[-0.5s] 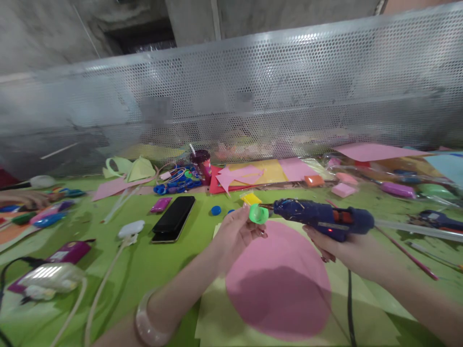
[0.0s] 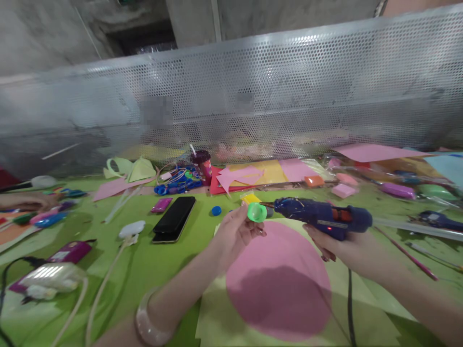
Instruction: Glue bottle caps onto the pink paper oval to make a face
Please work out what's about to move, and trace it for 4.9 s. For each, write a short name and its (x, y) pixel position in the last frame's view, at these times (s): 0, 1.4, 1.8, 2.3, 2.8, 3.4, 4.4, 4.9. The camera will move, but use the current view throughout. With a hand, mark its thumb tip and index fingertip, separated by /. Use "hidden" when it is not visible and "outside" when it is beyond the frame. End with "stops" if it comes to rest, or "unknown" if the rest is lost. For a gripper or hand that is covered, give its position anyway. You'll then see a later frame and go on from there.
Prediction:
green bottle cap: (257, 212) (252, 208) (250, 206) (249, 203) (248, 202) (249, 202) (253, 205) (255, 208)
dark blue hot glue gun: (324, 217) (321, 215) (320, 216) (318, 217) (317, 219) (317, 222) (315, 226) (315, 226)
left hand: (251, 205)/(256, 214) (242, 195)/(253, 210) (239, 193)/(249, 209) (237, 193)/(247, 210) (238, 193)/(248, 206) (240, 194)/(248, 206) (244, 198)/(250, 210) (247, 200)/(251, 212)
right hand: (302, 223)/(316, 242) (301, 222)/(327, 250) (300, 223)/(327, 248) (301, 224)/(328, 252) (302, 225)/(330, 254) (301, 229)/(326, 255) (297, 231)/(324, 259) (296, 231)/(324, 259)

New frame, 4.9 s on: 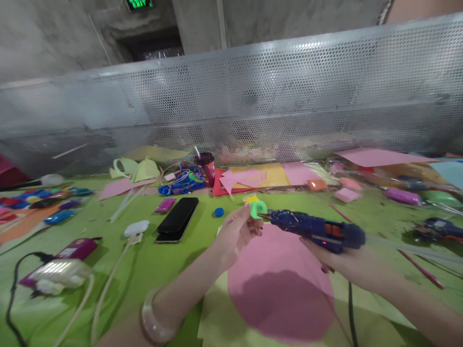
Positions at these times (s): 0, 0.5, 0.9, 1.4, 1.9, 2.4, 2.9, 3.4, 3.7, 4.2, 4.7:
dark blue hot glue gun: (318, 229) (319, 229) (319, 229) (318, 230) (317, 231) (317, 228) (319, 223) (322, 220) (320, 218) (320, 224) (319, 232)
right hand: (299, 234)/(327, 263) (298, 233)/(326, 262) (299, 234)/(328, 265) (302, 235)/(328, 264) (301, 237)/(318, 257) (302, 234)/(324, 258) (303, 229)/(329, 257) (303, 224)/(329, 252) (303, 225)/(322, 249) (303, 231)/(323, 253) (302, 237)/(321, 256)

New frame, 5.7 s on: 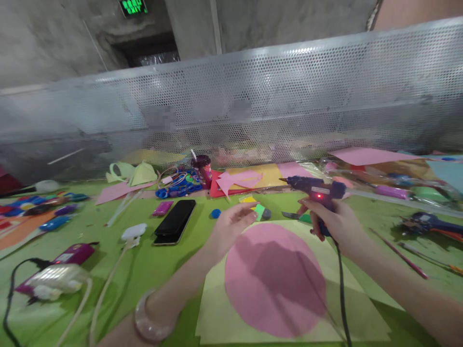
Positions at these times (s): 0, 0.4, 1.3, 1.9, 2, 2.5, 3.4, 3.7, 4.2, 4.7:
green bottle cap: (258, 211) (268, 232) (272, 236) stops
dark blue hot glue gun: (317, 191) (312, 192) (309, 194) (308, 195) (308, 196) (307, 196) (312, 194) (306, 197) (302, 201) (302, 216)
blue bottle cap: hidden (232, 218) (232, 218) (232, 218) (232, 218) (232, 218) (232, 218) (234, 217) (241, 210) (251, 218)
left hand: (260, 213)/(259, 205) (268, 237)/(271, 229) (271, 238)/(277, 236) (271, 239)/(278, 237) (268, 236)/(277, 236) (269, 235)/(274, 242) (240, 214)/(240, 206) (233, 224)/(235, 216) (244, 211)/(244, 208) (251, 220)/(254, 212)
right hand: (302, 199)/(303, 214) (298, 202)/(301, 214) (297, 204)/(300, 218) (296, 205)/(299, 217) (296, 205)/(298, 217) (294, 207)/(298, 220) (301, 203)/(303, 211) (296, 206)/(300, 214) (292, 211)/(294, 220) (292, 227)/(290, 229)

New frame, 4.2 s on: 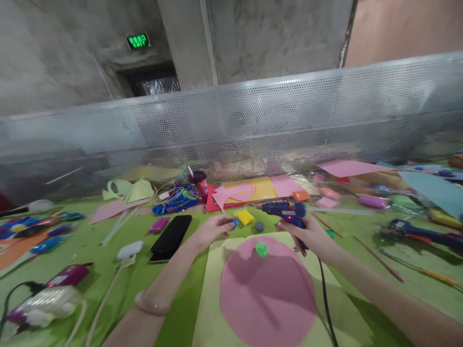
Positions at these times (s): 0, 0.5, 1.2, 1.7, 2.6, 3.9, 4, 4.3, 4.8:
dark blue hot glue gun: (287, 212) (286, 226) (286, 234) (285, 235) (286, 232) (286, 227) stops
blue bottle cap: (234, 223) (242, 231) (244, 234) (244, 234) (244, 235) (243, 233) stops
left hand: (237, 224)/(237, 220) (241, 233)/(245, 224) (239, 228)/(245, 230) (240, 227)/(244, 230) (240, 228)/(245, 231) (238, 226)/(243, 229) stops
right hand: (279, 222)/(281, 230) (277, 236)/(277, 239) (277, 248)/(285, 251) (278, 249)/(282, 251) (277, 247)/(278, 246) (278, 240)/(276, 240) (278, 239)/(278, 240) stops

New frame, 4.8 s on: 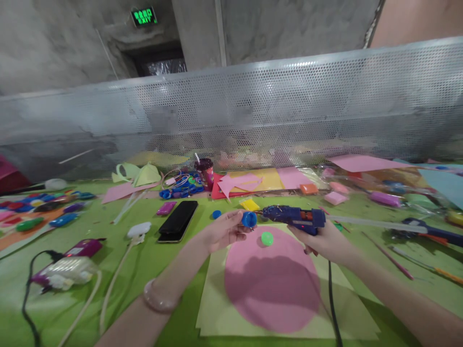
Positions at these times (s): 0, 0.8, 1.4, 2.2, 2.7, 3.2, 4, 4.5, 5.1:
dark blue hot glue gun: (296, 217) (295, 217) (295, 218) (294, 221) (293, 224) stops
right hand: (288, 227)/(288, 230) (287, 229)/(292, 235) (287, 230)/(290, 233) (287, 233)/(294, 238) (287, 235)/(291, 238) (286, 237)/(291, 241) stops

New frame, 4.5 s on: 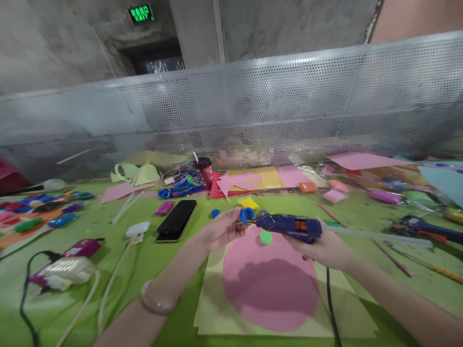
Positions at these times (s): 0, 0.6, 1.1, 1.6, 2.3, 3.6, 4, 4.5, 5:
dark blue hot glue gun: (291, 227) (291, 226) (291, 225) (292, 224) (291, 228) (291, 227) (290, 228) (292, 220) (293, 217)
right hand: (284, 238)/(289, 240) (283, 237)/(291, 241) (284, 236)/(292, 241) (284, 235)/(293, 241) (285, 238)/(291, 244) (284, 237)/(289, 242) (285, 239)/(285, 241) (284, 232)/(292, 240) (286, 225)/(299, 237)

